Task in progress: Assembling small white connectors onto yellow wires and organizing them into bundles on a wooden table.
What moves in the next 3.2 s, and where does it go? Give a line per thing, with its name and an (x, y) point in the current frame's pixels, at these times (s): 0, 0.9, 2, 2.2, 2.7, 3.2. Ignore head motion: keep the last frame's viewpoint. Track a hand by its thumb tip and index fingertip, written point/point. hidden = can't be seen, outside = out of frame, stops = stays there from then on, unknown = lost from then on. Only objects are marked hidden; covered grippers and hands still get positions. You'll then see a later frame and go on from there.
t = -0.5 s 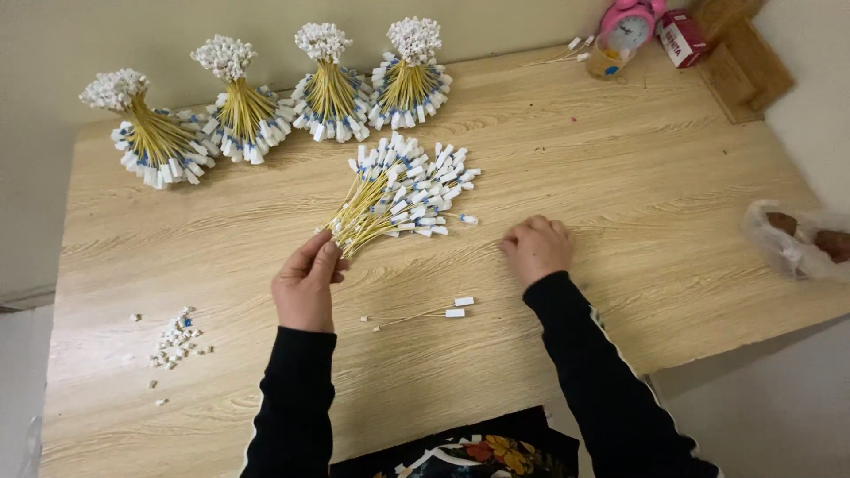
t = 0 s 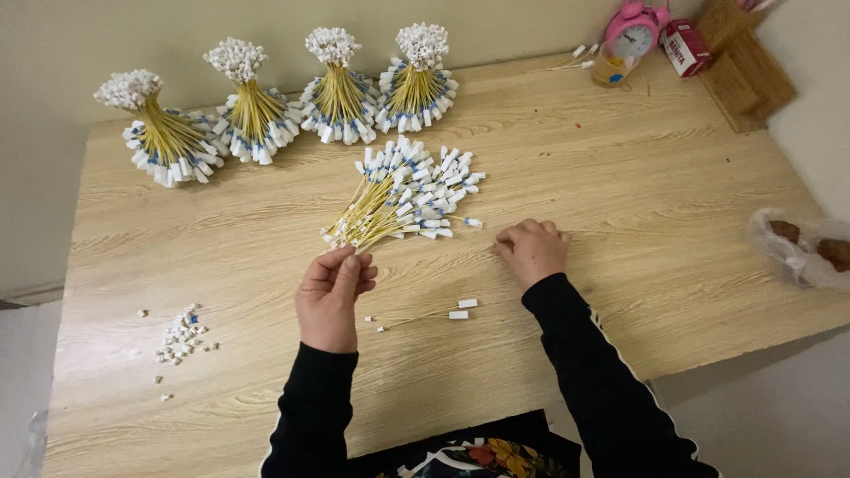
single yellow wire: (364, 247) (370, 265) (375, 266) (372, 269) (376, 274) (373, 277)
left hand: (352, 261)/(352, 251) (363, 267)/(362, 267) (364, 265)/(368, 263) (363, 265)/(368, 264) (365, 270)/(365, 261) (372, 279)/(364, 265)
right hand: (496, 248)/(501, 241) (520, 242)/(521, 233) (395, 267)/(389, 265) (383, 270)/(379, 268) (379, 271)/(375, 265) (376, 284)/(373, 276)

